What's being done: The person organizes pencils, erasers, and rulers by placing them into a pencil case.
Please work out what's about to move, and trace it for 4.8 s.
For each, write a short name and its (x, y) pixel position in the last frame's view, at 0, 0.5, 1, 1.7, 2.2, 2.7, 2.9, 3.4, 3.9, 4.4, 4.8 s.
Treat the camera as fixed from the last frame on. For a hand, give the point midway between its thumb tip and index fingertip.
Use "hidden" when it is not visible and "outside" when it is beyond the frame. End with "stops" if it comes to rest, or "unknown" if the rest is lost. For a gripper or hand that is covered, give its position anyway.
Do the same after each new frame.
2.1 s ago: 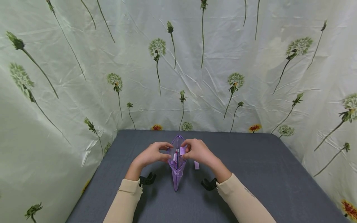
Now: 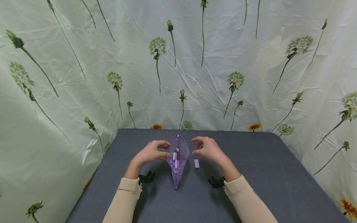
small purple eraser: (196, 164) (196, 164) (196, 163) (196, 162) (197, 161) (196, 159) (197, 157) (196, 149) (187, 144) (182, 144) (180, 144)
right hand: (190, 148) (193, 158) (193, 164) (194, 166) (194, 164) (194, 161) (194, 159) (193, 151) (184, 147) (179, 146) (178, 146)

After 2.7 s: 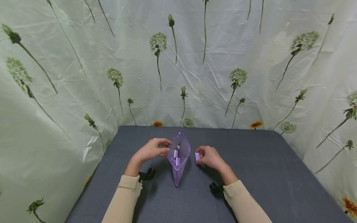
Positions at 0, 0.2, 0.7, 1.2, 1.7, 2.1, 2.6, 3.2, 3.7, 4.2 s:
purple mesh pencil case: (178, 158) (178, 158) (178, 158) (178, 158) (178, 158) (178, 158) (179, 158) (185, 159) (191, 163) (192, 164)
small purple eraser: (197, 157) (198, 155) (197, 147) (188, 142) (183, 142) (181, 142) (180, 153) (180, 153) hidden hidden
left hand: (169, 148) (169, 148) (170, 150) (170, 150) (170, 150) (171, 150) (170, 149) (175, 151) (187, 154) (196, 159)
right hand: (195, 159) (195, 158) (195, 149) (185, 145) (180, 144) (179, 144) (180, 144) (192, 142) (200, 144) (204, 147)

